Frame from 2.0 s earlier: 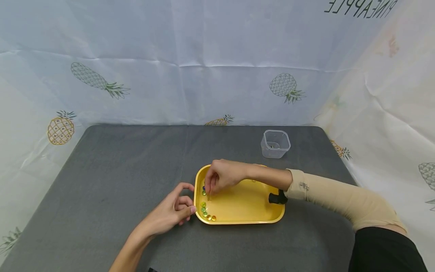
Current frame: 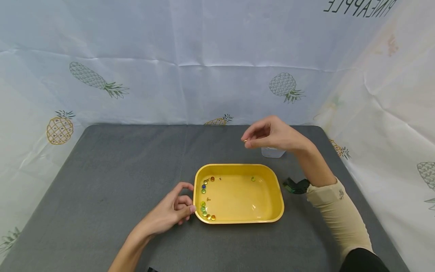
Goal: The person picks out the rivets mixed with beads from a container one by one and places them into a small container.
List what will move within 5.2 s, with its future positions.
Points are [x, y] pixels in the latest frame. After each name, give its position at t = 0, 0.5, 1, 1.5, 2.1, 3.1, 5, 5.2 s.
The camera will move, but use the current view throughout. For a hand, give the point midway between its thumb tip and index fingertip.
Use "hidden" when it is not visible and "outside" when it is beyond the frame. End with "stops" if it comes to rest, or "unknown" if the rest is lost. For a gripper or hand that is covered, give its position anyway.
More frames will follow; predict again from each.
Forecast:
small metal rivet: [245, 141] [259, 135] [268, 131] [275, 130] [277, 131] hidden hidden hidden
right hand: [247, 145] [261, 138] [270, 134] [277, 132] [278, 132] [275, 136] stops

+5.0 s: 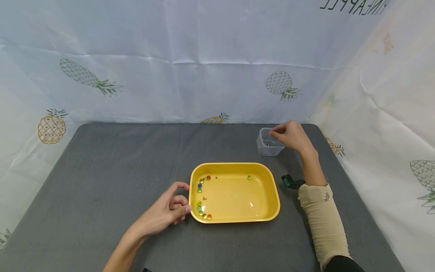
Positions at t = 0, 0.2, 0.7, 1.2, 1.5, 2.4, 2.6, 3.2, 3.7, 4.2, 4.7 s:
right hand: [271, 134] [271, 134] [270, 133] [269, 132] [269, 131] [263, 129] [257, 130] [229, 142] [212, 160] [204, 180] [203, 193]

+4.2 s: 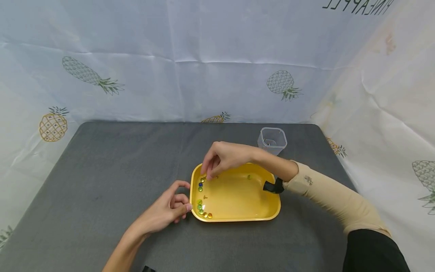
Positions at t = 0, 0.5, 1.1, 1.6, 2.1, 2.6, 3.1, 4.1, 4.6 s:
small metal rivet: [205, 197] [205, 197] hidden hidden [206, 201] [205, 199] [206, 184] [229, 149] [239, 143]
right hand: [205, 179] [204, 192] [206, 202] [206, 204] [207, 205] [204, 202] [206, 187] [231, 153] [242, 146]

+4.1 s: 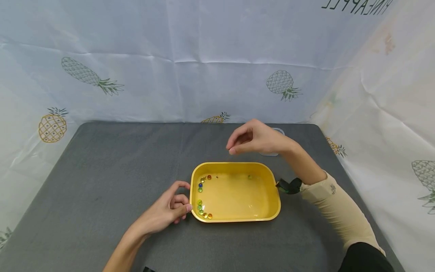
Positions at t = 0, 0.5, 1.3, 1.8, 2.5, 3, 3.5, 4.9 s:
small metal rivet: [228, 150] [239, 144] [253, 136] [263, 133] [269, 131] [272, 132] hidden hidden
right hand: [231, 153] [242, 146] [257, 138] [266, 134] [271, 133] [274, 134] [276, 134] [279, 135]

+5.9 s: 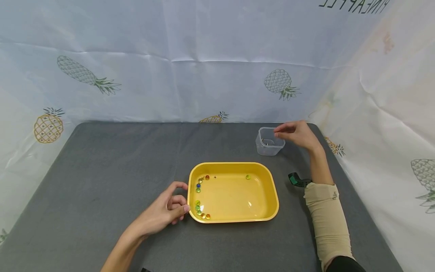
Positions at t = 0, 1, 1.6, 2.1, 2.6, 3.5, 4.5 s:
right hand: [277, 133] [277, 133] [277, 133] [276, 131] [264, 131] [228, 152] [213, 179]

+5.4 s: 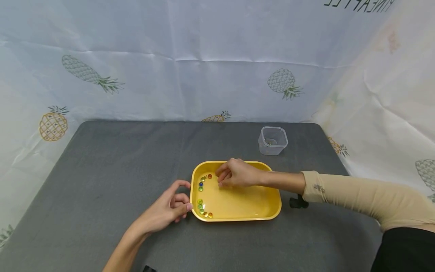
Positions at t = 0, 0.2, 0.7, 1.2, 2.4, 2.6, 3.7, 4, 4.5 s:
small metal rivet: [219, 184] [219, 184] [219, 182] [220, 183] [218, 186] [219, 186] [219, 194] stops
right hand: [217, 183] [218, 183] [217, 185] [219, 187] [220, 189] [220, 189] [218, 196] stops

